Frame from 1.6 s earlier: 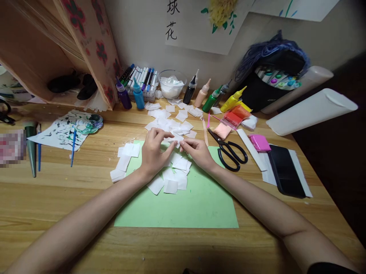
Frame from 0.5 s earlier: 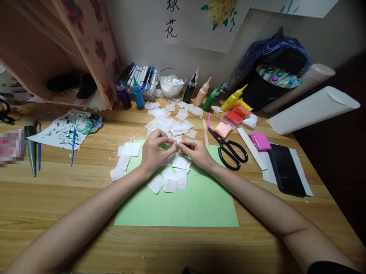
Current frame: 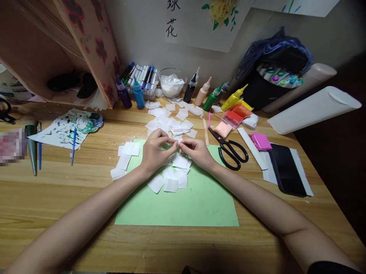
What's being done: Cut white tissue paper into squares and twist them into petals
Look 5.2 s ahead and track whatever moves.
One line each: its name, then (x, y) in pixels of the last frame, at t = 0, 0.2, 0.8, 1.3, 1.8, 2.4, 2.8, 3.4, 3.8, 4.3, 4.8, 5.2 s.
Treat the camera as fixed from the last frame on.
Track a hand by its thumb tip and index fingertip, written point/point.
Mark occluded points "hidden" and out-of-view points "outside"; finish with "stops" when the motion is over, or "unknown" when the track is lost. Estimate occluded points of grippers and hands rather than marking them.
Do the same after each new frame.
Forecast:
white tissue paper square: (178, 142) (178, 142) (170, 135) (153, 125) (176, 140) stops
left hand: (177, 143)/(177, 143) (178, 143)/(179, 142) (167, 132)/(167, 137) (156, 131)/(154, 122) (175, 140)/(172, 140) (174, 140)/(169, 140) (179, 144)/(175, 143) (177, 144)/(174, 146) (176, 144)/(174, 148) (177, 143)/(175, 147) (180, 145)/(179, 140) (168, 133)/(168, 136)
right hand: (178, 145)/(180, 152) (179, 143)/(179, 148) (183, 141)/(187, 148) (175, 153)/(174, 146) (178, 143)/(181, 143) (179, 141)/(179, 147) (180, 141)/(180, 151) (180, 142)/(178, 152) (179, 145)/(178, 153) (178, 145)/(178, 151) (179, 142)/(181, 146) (183, 139)/(186, 146)

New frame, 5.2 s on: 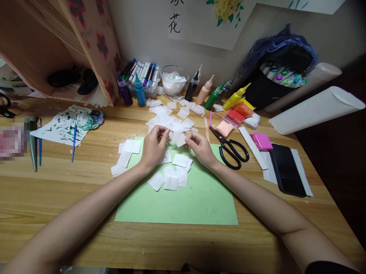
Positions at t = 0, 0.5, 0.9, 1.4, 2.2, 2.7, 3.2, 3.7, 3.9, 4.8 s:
white tissue paper square: (178, 139) (180, 140) (180, 140) (160, 121) hidden hidden hidden hidden hidden hidden
white tissue paper square: (166, 157) (166, 157) (166, 157) (166, 157) (167, 159) (178, 138) stops
left hand: (169, 131)/(169, 134) (180, 139)/(176, 128) (175, 135)/(173, 129) (162, 127)/(157, 122) (162, 130)/(164, 129) (176, 139)/(175, 142) (175, 139)/(176, 136) (178, 142)/(177, 143) (178, 142)/(177, 143) (178, 142)/(180, 140)
right hand: (184, 138)/(187, 145) (185, 138)/(187, 145) (186, 139)/(190, 146) (184, 137)/(183, 127) (169, 152)/(171, 153) (183, 137)/(183, 140) (181, 138)/(179, 143) (180, 140)/(177, 148) (179, 142)/(176, 145) (180, 141)/(177, 144)

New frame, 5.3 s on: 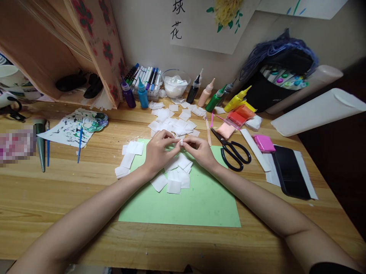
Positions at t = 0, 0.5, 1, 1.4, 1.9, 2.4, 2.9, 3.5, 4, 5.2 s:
left hand: (180, 143)/(181, 142) (178, 141)/(179, 142) (179, 140)/(179, 143) (172, 134)/(172, 142) (164, 130)/(165, 131) (181, 143)/(179, 144) (180, 142)/(178, 145) (179, 142)/(179, 145) (179, 142)/(178, 146) (174, 137)/(172, 142)

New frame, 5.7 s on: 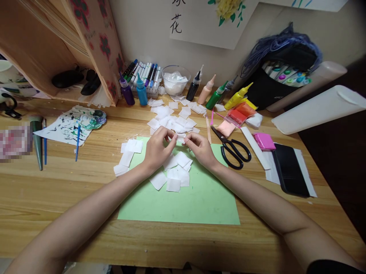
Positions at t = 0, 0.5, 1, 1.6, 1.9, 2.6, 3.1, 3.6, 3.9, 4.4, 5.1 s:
white tissue paper square: (180, 139) (181, 138) (180, 138) (172, 129) (181, 138) (182, 139) (182, 141) (179, 139) (178, 139) (181, 139) (181, 142)
left hand: (176, 137)/(174, 141) (180, 139)/(177, 143) (177, 136)/(174, 140) (169, 130)/(167, 135) (180, 140)/(181, 141) (181, 143)/(179, 143) (180, 141)/(177, 141) (177, 137)/(178, 131) (176, 136)/(176, 131) (178, 141)/(177, 140) (179, 143)/(175, 148)
right hand: (184, 139)/(186, 146) (183, 138)/(184, 145) (184, 138)/(185, 146) (190, 132)/(191, 129) (184, 138)/(184, 151) (184, 137)/(184, 154) (182, 141)/(185, 154) (181, 142)/(180, 149) (179, 144)/(180, 147) (182, 139)/(181, 148) (181, 142)/(180, 151)

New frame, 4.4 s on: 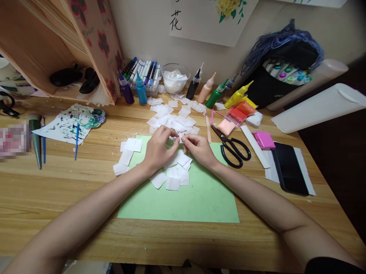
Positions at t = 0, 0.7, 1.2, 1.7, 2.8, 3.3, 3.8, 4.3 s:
left hand: (178, 140)/(177, 138) (179, 142)/(175, 146) (178, 141)/(175, 146) (178, 141)/(175, 145) (178, 138)/(178, 142) (178, 137)/(178, 141) (168, 129)/(168, 135) (159, 127)/(160, 119)
right hand: (181, 138)/(181, 147) (181, 141)/(179, 150) (180, 145)/(174, 144) (180, 143)/(176, 146) (181, 139)/(181, 145) (179, 141)/(179, 145) (184, 137)/(185, 144) (180, 143)/(183, 135)

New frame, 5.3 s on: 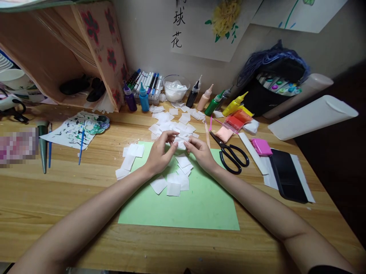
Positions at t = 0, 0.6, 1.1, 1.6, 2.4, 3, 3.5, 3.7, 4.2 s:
left hand: (178, 143)/(179, 134) (178, 143)/(177, 134) (178, 148)/(179, 138) (179, 149)/(179, 149) (178, 146)/(175, 148) stops
right hand: (184, 142)/(190, 150) (187, 140)/(190, 136) (187, 141)/(186, 146) (189, 138)/(187, 145) (181, 146)/(177, 148) (182, 144)/(182, 149) (181, 145)/(181, 151) (181, 146)/(181, 151) (180, 148)/(180, 149)

